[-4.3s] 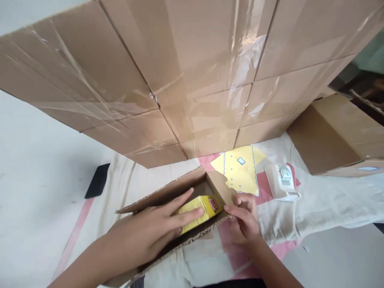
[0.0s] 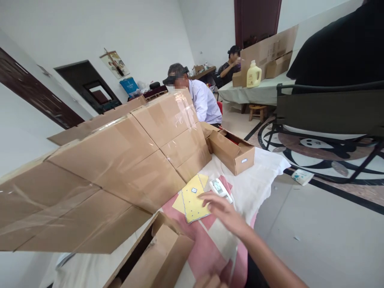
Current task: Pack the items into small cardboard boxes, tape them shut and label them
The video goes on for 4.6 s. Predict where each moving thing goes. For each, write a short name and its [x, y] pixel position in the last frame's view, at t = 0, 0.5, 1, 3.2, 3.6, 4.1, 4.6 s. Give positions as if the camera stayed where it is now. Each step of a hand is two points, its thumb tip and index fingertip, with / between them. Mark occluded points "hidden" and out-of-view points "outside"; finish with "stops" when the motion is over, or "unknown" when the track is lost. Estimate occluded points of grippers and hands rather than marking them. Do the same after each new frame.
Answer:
long brown cardboard box: [153, 260] [153, 260] [153, 260] [149, 267] [153, 270] [155, 267] [157, 267]
strip of clear tape: hidden hidden [228, 190] outside outside outside [125, 276]
left hand: [221, 266]/[216, 249] [225, 205]/[215, 182] [225, 204]/[211, 181] outside outside outside [114, 287]/outside
right hand: [206, 205]/[197, 199] [222, 191]/[223, 194] [222, 191]/[233, 194] [134, 263]/[130, 244] [139, 261]/[133, 243] [140, 254]/[133, 243] [137, 261]/[134, 243]

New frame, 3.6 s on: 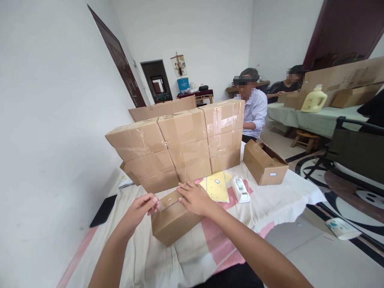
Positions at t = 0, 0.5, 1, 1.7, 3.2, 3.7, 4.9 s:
strip of clear tape: [160, 206] [161, 208] [169, 203] stops
left hand: [158, 196]/[157, 208] [164, 203]/[158, 211] [166, 203]/[164, 209] [163, 200]/[161, 208] [163, 206]/[156, 211] [163, 210]/[159, 216] [162, 204]/[159, 201]
right hand: [179, 199]/[176, 190] [180, 196]/[176, 189] [178, 198]/[176, 190] [179, 200]/[175, 200] stops

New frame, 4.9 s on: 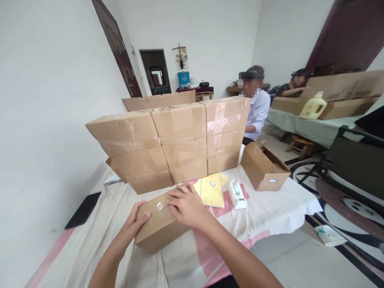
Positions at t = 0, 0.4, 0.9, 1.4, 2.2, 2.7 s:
small blue-edged white label: [212, 183] [212, 183] [212, 182] [199, 191] [195, 201] [190, 214]
strip of clear tape: [160, 206] [159, 206] [158, 207] [155, 212] [154, 212] [151, 214]
left hand: [150, 209]/[148, 204] [150, 208]/[148, 204] [150, 205]/[147, 204] [149, 208]/[143, 205] [148, 209]/[142, 206] [142, 212]/[135, 208]
right hand: [171, 207]/[166, 204] [177, 201]/[173, 196] [216, 181]/[211, 182] [198, 189]/[200, 191] [193, 201]/[195, 203] [192, 213]/[186, 204]

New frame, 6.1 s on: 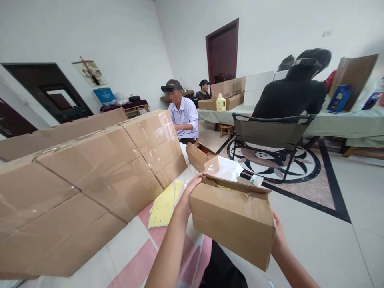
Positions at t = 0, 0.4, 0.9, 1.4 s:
long brown cardboard box: [232, 218] [168, 246] [155, 263] [156, 269]
left hand: [201, 179]/[207, 174] [135, 229]/[138, 212] outside/[121, 274] outside/[132, 274]

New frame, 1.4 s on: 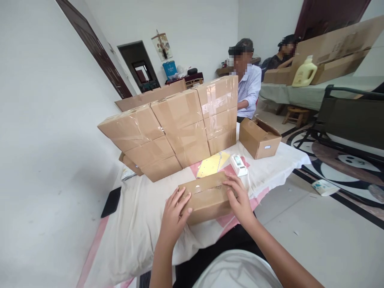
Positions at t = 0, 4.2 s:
brown cardboard box with ragged flaps: [128, 163] [124, 157]
right hand: [229, 188]/[222, 185] [125, 165]/[129, 164]

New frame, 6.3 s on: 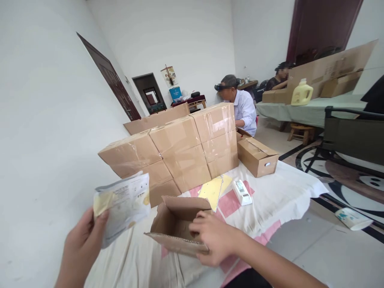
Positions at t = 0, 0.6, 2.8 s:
white and yellow pouch: [122, 206] [185, 237] hidden
left hand: [109, 211]/[107, 206] [185, 238]/[188, 241] [177, 235]/[176, 218]
right hand: [200, 261]/[203, 247] [200, 265]/[198, 251] [205, 207]/[197, 200]

